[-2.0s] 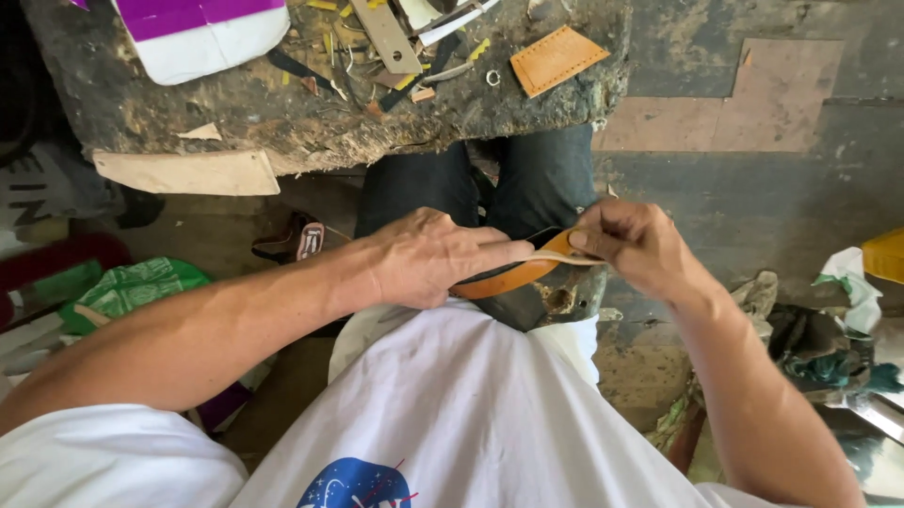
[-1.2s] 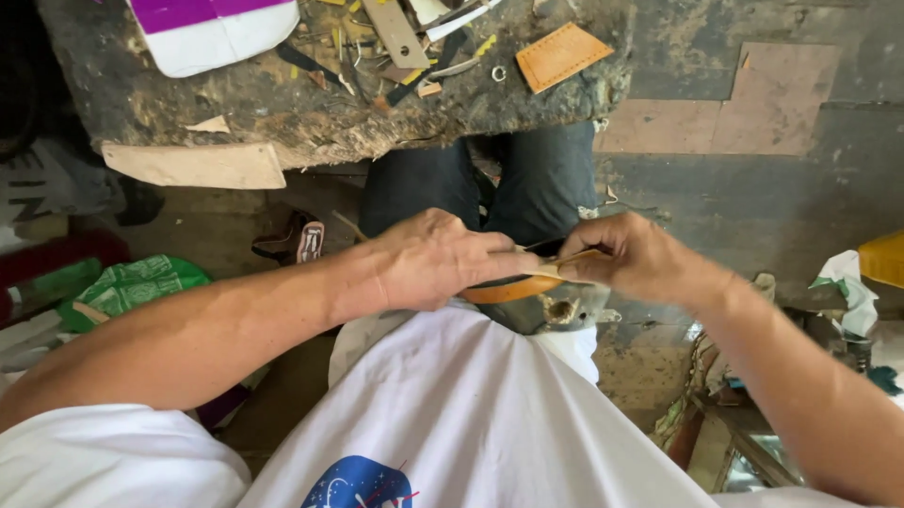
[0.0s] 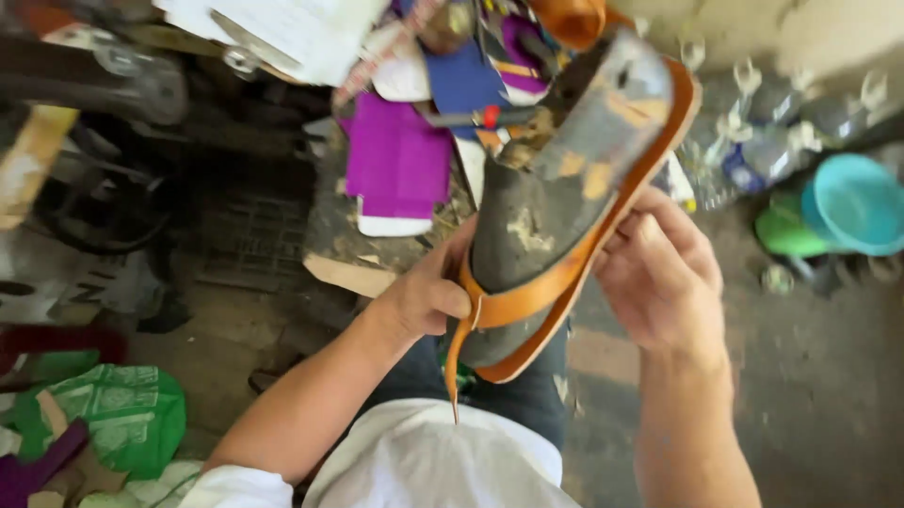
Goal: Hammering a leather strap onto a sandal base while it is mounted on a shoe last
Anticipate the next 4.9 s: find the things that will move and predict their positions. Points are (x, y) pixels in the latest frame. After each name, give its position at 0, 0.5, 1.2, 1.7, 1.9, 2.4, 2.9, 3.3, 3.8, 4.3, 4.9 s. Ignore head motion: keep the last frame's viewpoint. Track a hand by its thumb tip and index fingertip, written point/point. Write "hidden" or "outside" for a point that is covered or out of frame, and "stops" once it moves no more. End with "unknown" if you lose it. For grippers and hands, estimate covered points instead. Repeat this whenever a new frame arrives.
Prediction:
orange leather sandal on a dark shoe last: (565, 198) (484, 151) (503, 141) (504, 121) (482, 89) (492, 73) (486, 84) (497, 100) (488, 117) (405, 216) (470, 188)
left hand: (471, 313)/(527, 212) (417, 277)/(466, 191) (428, 268)/(467, 179) (464, 226)/(456, 111) (486, 193)/(432, 62) (492, 169)/(437, 59) (473, 161)/(436, 72) (431, 110)/(432, 64) (418, 98)/(429, 96) (353, 136)/(424, 145) (390, 149)/(426, 147)
right hand: (643, 236)/(615, 194) (550, 130)/(559, 126) (564, 139)/(566, 146) (558, 97)/(553, 102) (485, 170)/(516, 93) (500, 174)/(505, 115) (481, 178)/(492, 123) (532, 196)/(491, 169) (508, 249)/(503, 190) (465, 329)/(483, 234) (505, 316)/(495, 261)

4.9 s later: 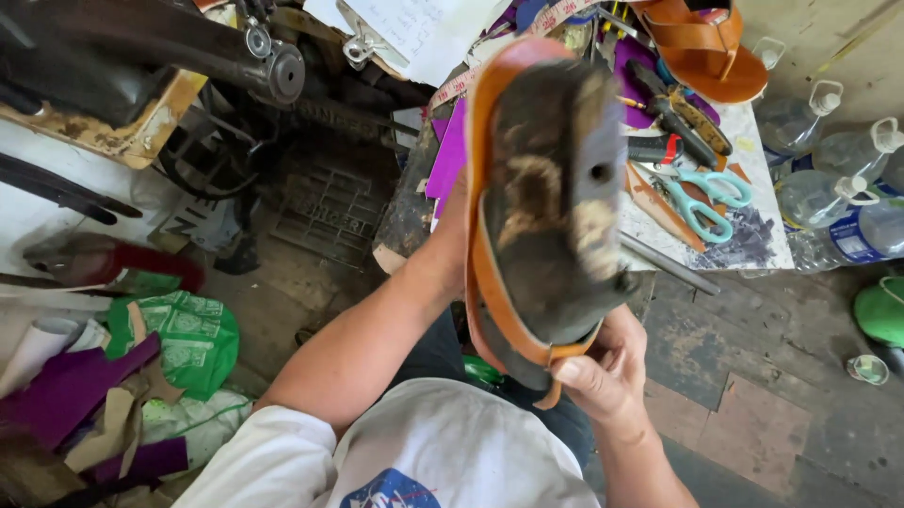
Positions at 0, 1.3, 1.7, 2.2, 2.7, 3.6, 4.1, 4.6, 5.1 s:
orange leather sandal on a dark shoe last: (544, 219) (584, 192) (566, 191) (534, 164) (543, 149) (474, 165) (481, 166) (493, 167) (468, 157)
left hand: (472, 162)/(508, 166) (541, 144)/(554, 138) (532, 149)/(539, 127) (516, 197)/(524, 90) (517, 163)/(526, 121) (481, 247)/(507, 173) (496, 234)/(499, 162) (486, 234)/(501, 167) (481, 224)/(484, 162)
right hand: (553, 359)/(554, 298) (580, 311)/(579, 266) (569, 319)/(576, 269) (531, 276)/(546, 219) (558, 201)/(546, 188) (544, 163)/(532, 162) (560, 153)/(568, 161) (561, 143)/(569, 157) (528, 162)/(537, 170)

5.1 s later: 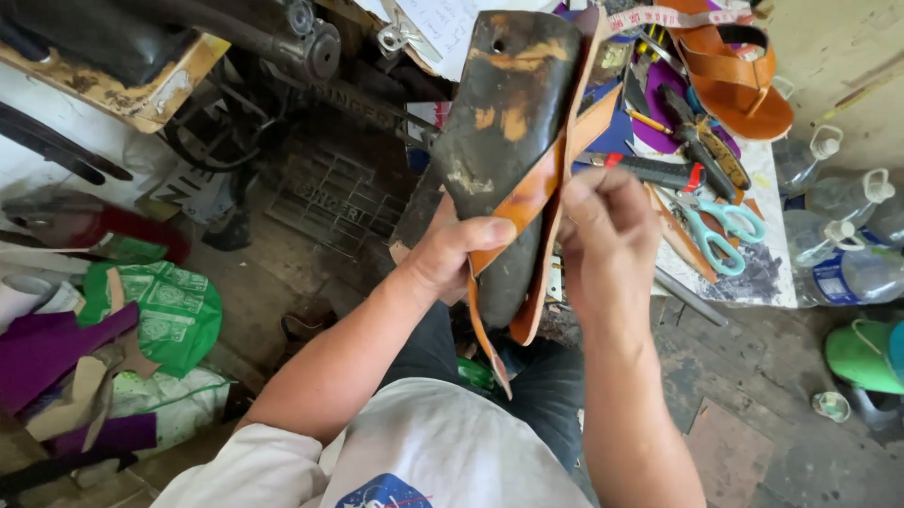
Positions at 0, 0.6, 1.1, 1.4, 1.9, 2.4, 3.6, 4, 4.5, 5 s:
orange leather sandal on a dark shoe last: (516, 167) (521, 168) (535, 141) (549, 129) (661, 167) (652, 158) (626, 151) (545, 142) (609, 179) (582, 186)
metal cobbler's hammer: (682, 292) (682, 292) (682, 292) (682, 292) (682, 292) (682, 292) (682, 292) (616, 240) (690, 124) (684, 145)
left hand: (526, 237)/(532, 174) (529, 237)/(529, 172) (545, 229)/(536, 150) (566, 227)/(539, 124) (597, 232)/(638, 74) (595, 219)/(614, 114) (538, 185)/(624, 78) (456, 182)/(531, 82) (542, 197)/(604, 140) (532, 212)/(564, 154)
right hand: (575, 179)/(580, 187) (587, 163)/(589, 168) (614, 137)/(612, 159) (593, 200)/(582, 172) (669, 206)/(663, 175) (661, 191)/(655, 179) (755, 193)/(842, 153) (624, 251)/(639, 249) (693, 146)/(691, 154) (551, 274)/(546, 269)

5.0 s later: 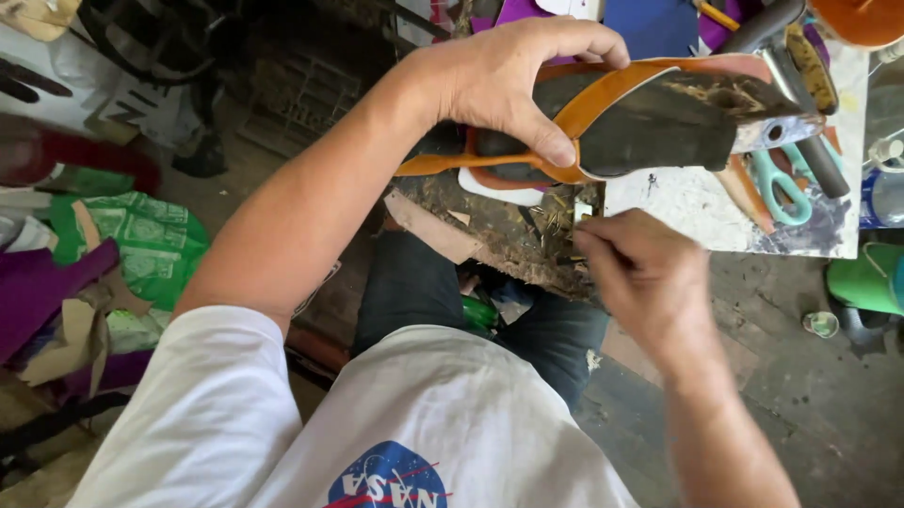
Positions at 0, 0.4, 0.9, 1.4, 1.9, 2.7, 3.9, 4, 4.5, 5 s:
orange leather sandal on a dark shoe last: (643, 124) (634, 118) (618, 117) (619, 121) (623, 116) (616, 118) (623, 119) (623, 118) (618, 117) (614, 114)
left hand: (570, 158)/(621, 77) (543, 173)/(552, 114) (536, 168)/(533, 113) (520, 159)/(516, 140) (519, 156)/(512, 145) (520, 152)/(498, 150) (526, 154)/(506, 145) (526, 154)/(506, 145) (524, 146)/(514, 144) (523, 141)/(510, 143)
right hand: (586, 235)/(580, 229) (545, 225)/(550, 214) (560, 218)/(559, 213) (570, 218)/(563, 213) (575, 223)/(573, 216) (549, 214)/(553, 218) (563, 213)/(567, 220) (558, 208)/(570, 232) (553, 221)/(557, 227) (570, 202)/(572, 210)

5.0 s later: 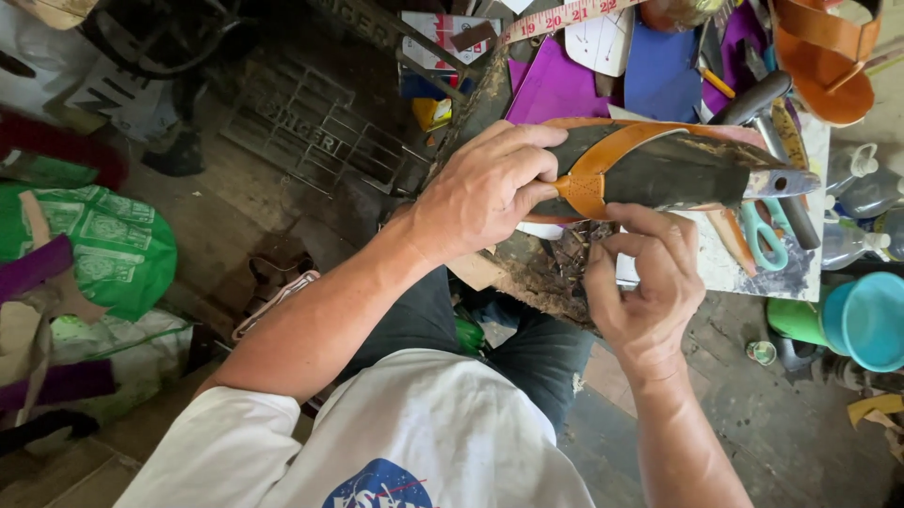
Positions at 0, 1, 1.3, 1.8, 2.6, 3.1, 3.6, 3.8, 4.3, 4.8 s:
left hand: (560, 184)/(548, 185) (581, 218)/(599, 145) (580, 218)/(598, 146) (578, 219)/(598, 146) (577, 218)/(597, 145) (580, 215)/(597, 144) (578, 209)/(603, 149) (575, 212)/(604, 148) (579, 211)/(602, 147) (576, 210)/(594, 141)
right hand: (602, 245)/(603, 252) (645, 222)/(660, 212) (620, 210)/(624, 213) (603, 206)/(609, 208) (604, 205)/(611, 209) (604, 198)/(606, 201) (604, 204)/(609, 192) (611, 196)/(605, 193) (604, 200)/(601, 194) (785, 167)/(797, 145)

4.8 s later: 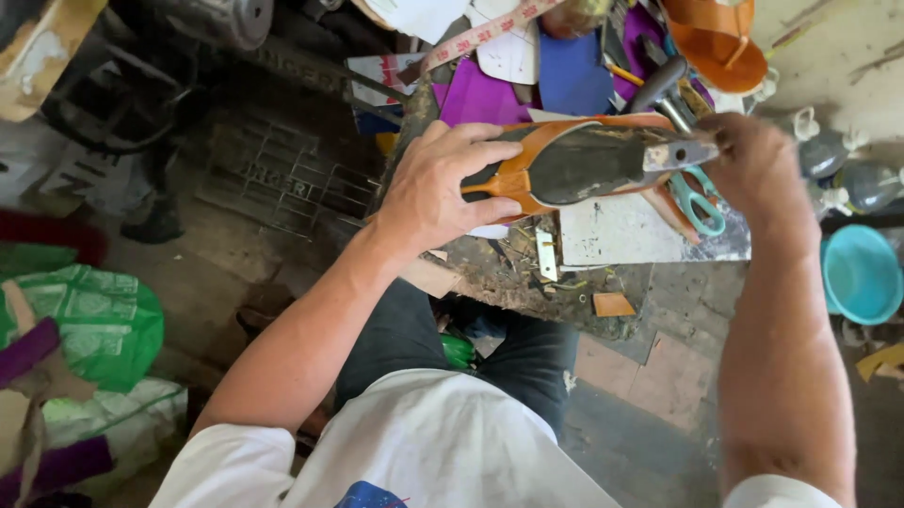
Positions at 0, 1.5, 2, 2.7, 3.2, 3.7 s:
orange leather sandal on a dark shoe last: (579, 164) (564, 165) stops
metal cobbler's hammer: (672, 113) (630, 243) (601, 249) (617, 235) (564, 211) (631, 217)
right hand: (703, 140)/(710, 119) (618, 262)/(628, 243) (596, 269)/(605, 260) (595, 255)/(612, 245) (575, 244)/(580, 238) (617, 253)/(637, 216)

